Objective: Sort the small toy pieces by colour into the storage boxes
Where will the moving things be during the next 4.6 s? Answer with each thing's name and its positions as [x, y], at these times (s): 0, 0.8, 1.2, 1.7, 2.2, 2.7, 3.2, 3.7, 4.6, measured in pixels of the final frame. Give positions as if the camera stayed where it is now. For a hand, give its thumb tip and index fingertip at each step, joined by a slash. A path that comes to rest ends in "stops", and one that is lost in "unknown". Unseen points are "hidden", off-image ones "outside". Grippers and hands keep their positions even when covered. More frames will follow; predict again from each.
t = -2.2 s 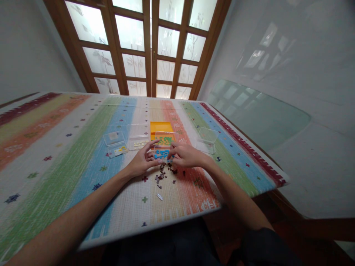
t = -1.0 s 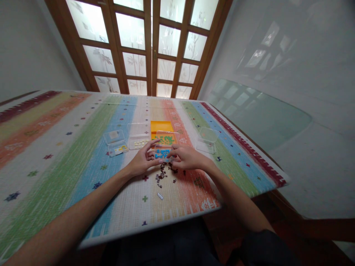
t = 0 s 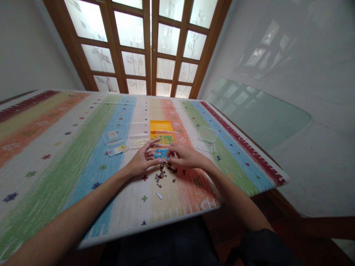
clear plastic box of blue pieces: [161, 154] [161, 153] [163, 153] [165, 151] [184, 136] [186, 140] stops
left hand: [163, 161]/[161, 141] [163, 161]/[161, 141] [162, 160]/[160, 140] [162, 159]/[158, 140] [161, 156]/[155, 155] [161, 158]/[154, 158] stops
right hand: [169, 160]/[169, 160] [169, 154]/[168, 158] [172, 162]/[169, 159] [172, 158]/[168, 159] [187, 142]/[185, 144] [189, 146]/[187, 147] [189, 146]/[187, 147] [189, 146]/[187, 147] [210, 152]/[208, 151]

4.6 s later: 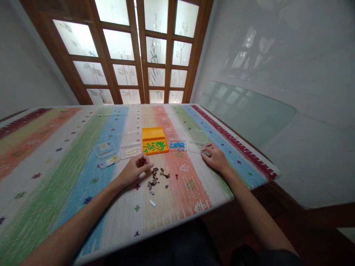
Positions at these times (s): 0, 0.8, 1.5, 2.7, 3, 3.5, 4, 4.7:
clear hinged plastic box: [197, 146] [173, 150] [153, 148] [147, 153] [149, 154] [149, 152] stops
left hand: [154, 165]/[147, 166] [153, 164]/[149, 151] [150, 160]/[145, 143] stops
right hand: [203, 154]/[201, 153] [185, 149]/[183, 152] [163, 160]/[161, 163] [172, 177]/[169, 178] [168, 176]/[161, 173] [166, 174]/[164, 173] [167, 174]/[164, 171] [169, 172]/[166, 174]

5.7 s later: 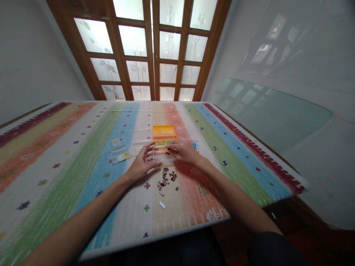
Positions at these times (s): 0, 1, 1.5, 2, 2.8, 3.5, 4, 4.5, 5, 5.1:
right hand: [169, 151]/[165, 151] [177, 179]/[170, 178] [176, 175]/[172, 175] [176, 176]/[173, 175] [179, 171]/[174, 173] [180, 169]/[177, 172] [182, 165]/[178, 167] [181, 163]/[176, 166] [173, 154]/[169, 155] [171, 155]/[167, 155]

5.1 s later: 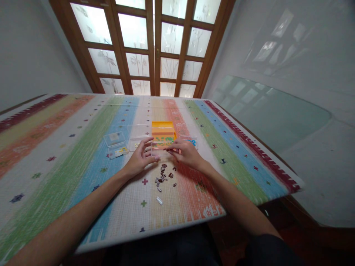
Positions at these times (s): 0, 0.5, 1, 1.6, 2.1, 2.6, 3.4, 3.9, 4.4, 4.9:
right hand: [170, 151]/[166, 152] [181, 163]/[176, 162] [179, 171]/[172, 172] [177, 171]/[172, 173] [178, 168]/[175, 173] [177, 168]/[173, 174] [172, 151]/[165, 149] [176, 169]/[173, 168] [172, 179]/[170, 180] [174, 178]/[173, 180]

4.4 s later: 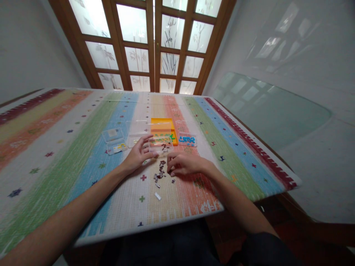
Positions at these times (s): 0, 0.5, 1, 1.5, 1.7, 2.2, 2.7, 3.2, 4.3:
bunch of dark brown toy pieces: [169, 172] [169, 172] [169, 172] [166, 165] [164, 151] [162, 148] hidden hidden hidden
right hand: [171, 176]/[169, 176] [172, 175]/[171, 176] [172, 173]/[171, 176] [168, 167]/[168, 168] [165, 153]/[165, 155] [161, 145]/[155, 145] [174, 182]/[173, 176] [172, 182]/[170, 184] [169, 187]/[168, 185]

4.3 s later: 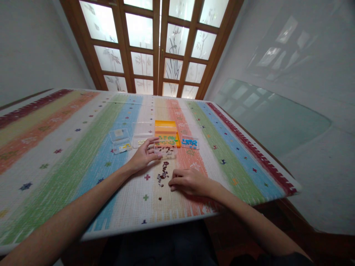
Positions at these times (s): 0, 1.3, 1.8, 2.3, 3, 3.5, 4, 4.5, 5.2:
right hand: [172, 187]/[170, 186] [173, 186]/[170, 177] [173, 180]/[172, 177] [172, 179]/[172, 180] [174, 161]/[174, 163] [165, 147]/[165, 149] [169, 147]/[165, 148] [168, 161]/[168, 163] [165, 150]/[165, 150]

